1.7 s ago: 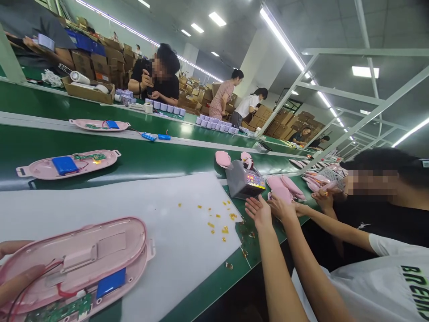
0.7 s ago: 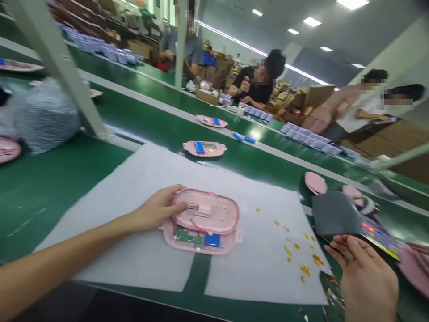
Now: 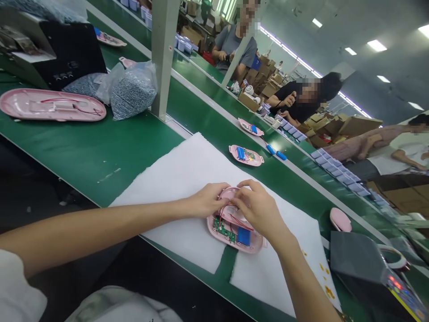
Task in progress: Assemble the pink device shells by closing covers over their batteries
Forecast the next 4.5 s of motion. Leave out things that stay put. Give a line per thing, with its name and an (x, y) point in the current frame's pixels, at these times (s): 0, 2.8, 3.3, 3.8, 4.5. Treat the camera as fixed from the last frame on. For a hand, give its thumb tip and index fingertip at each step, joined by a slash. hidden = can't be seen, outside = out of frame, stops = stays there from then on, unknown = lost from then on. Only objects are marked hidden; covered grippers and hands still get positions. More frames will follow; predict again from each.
pink shell cover: (233, 207) (331, 212) stops
pink shell base with battery: (246, 156) (269, 174) (281, 163) (233, 229) (226, 237)
pink shell cover: hidden hidden hidden (284, 274) (275, 236)
left hand: (234, 199)/(234, 201) (284, 182)/(273, 172) (290, 161)/(282, 155) (235, 222)/(227, 193) (224, 219)/(226, 225)

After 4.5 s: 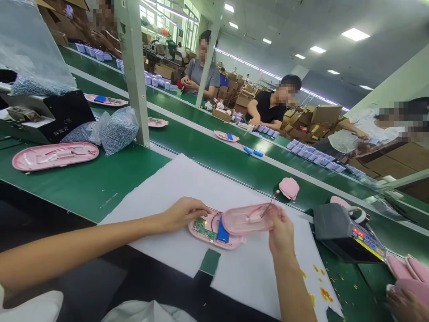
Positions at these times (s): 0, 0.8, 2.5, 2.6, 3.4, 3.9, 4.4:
pink shell base with battery: (214, 230) (218, 230) (218, 230) (218, 230) (218, 230) (218, 230) (206, 232)
pink shell cover: (251, 218) (216, 216) (225, 202) (224, 203) (208, 203) (210, 203) (208, 222)
left hand: (206, 213)/(210, 218) (210, 209)/(212, 210) (212, 199)/(211, 196) (211, 200)/(209, 198) (202, 201)/(204, 200) (205, 200)/(204, 201) (194, 222)/(212, 216)
right hand: (269, 208)/(269, 206) (220, 202)/(212, 202) (358, 236)/(351, 240) (293, 210)/(291, 212) (208, 198)/(215, 198) (213, 194)/(217, 191) (213, 229)/(210, 210)

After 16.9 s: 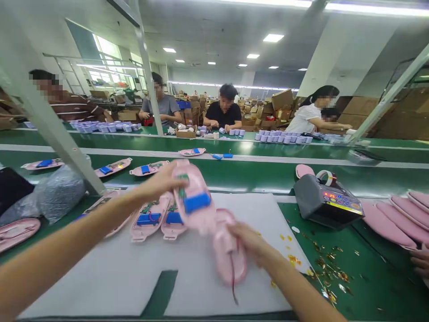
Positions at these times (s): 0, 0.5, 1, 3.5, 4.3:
pink shell base with battery: (194, 197) (207, 283) (202, 288) (206, 285) (206, 285)
pink shell cover: (228, 246) (252, 257) (245, 246) (213, 244) (217, 237)
left hand: (188, 182)/(187, 164) (182, 266)/(188, 262) (176, 263)/(180, 259) (194, 243)/(195, 242) (178, 246)/(186, 234)
right hand: (227, 225)/(227, 230) (223, 242)/(231, 249) (220, 228)/(217, 226) (322, 223)/(326, 227) (180, 234)/(184, 241)

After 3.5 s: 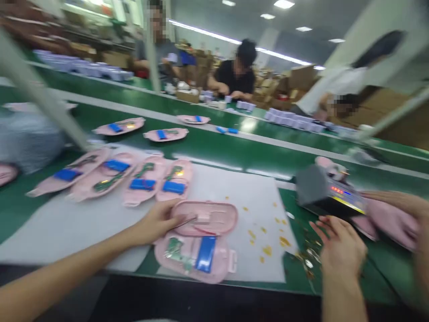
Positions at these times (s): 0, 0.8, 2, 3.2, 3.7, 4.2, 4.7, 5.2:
pink shell base with battery: (194, 255) (194, 255) (199, 251) (254, 163) stops
pink shell cover: (203, 217) (207, 211) (193, 246) (255, 157) stops
pink shell base with battery: hidden hidden hidden hidden hidden (211, 252) (174, 251) (174, 251)
pink shell cover: hidden hidden hidden hidden hidden (281, 274) (201, 246) (194, 232)
left hand: (186, 219)/(186, 217) (168, 219)/(178, 209) (142, 270)/(179, 260) unknown
right hand: (318, 213)/(320, 216) (171, 208)/(175, 215) (178, 271)/(176, 244) outside unknown

